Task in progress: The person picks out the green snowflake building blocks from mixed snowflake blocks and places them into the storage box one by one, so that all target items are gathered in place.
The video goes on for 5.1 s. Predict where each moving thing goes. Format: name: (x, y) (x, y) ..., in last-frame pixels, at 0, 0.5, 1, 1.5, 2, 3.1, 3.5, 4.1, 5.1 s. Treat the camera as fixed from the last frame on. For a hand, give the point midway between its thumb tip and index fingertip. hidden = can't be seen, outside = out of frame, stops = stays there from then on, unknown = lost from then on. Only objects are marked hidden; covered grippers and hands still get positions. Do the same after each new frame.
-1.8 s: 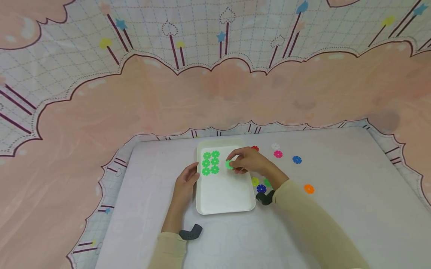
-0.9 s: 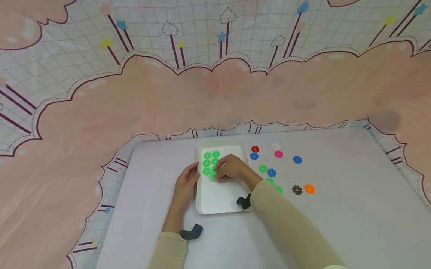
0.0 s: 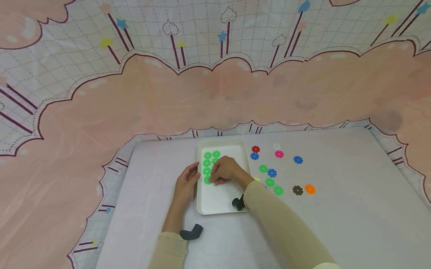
right hand: (207, 178) (207, 178) (207, 178) (207, 178) (207, 178) (211, 169) (222, 164) (243, 167) (271, 181)

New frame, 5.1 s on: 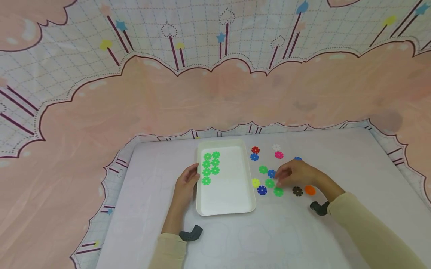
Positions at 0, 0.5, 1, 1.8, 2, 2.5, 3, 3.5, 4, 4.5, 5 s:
green snowflake block: (278, 191) (278, 191) (278, 191) (280, 190) (279, 188) (279, 180) (269, 172) (251, 166) (235, 168) (225, 171) (219, 176)
right hand: (270, 182) (271, 188) (272, 190) (275, 190) (274, 189) (273, 179) (264, 171) (245, 166) (230, 166) (221, 169) (215, 174)

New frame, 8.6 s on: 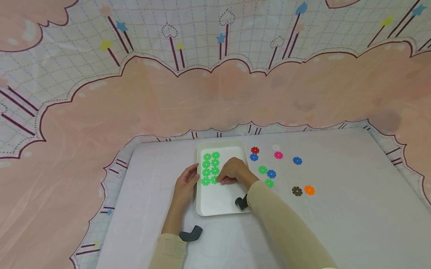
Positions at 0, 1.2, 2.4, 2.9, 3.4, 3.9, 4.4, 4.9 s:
right hand: (215, 178) (217, 168) (252, 165) (261, 172) (264, 180) stops

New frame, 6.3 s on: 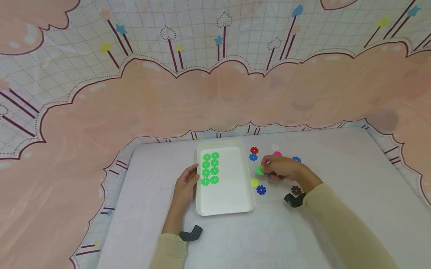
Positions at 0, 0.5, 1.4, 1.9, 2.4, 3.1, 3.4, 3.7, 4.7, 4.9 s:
green snowflake block: (260, 170) (244, 171) (218, 180) (209, 189) (207, 190) stops
right hand: (256, 170) (240, 170) (215, 179) (208, 186) stops

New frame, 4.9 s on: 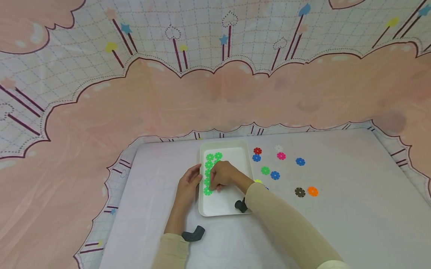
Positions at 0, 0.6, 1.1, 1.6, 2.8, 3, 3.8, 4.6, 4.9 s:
green snowflake block: (265, 170) (265, 170) (265, 170) (265, 170) (266, 171) (266, 171) (257, 166) (229, 171) (221, 178)
right hand: (207, 187) (218, 175) (243, 163) (259, 166) (262, 169) (262, 169) (254, 164) (225, 170) (219, 176)

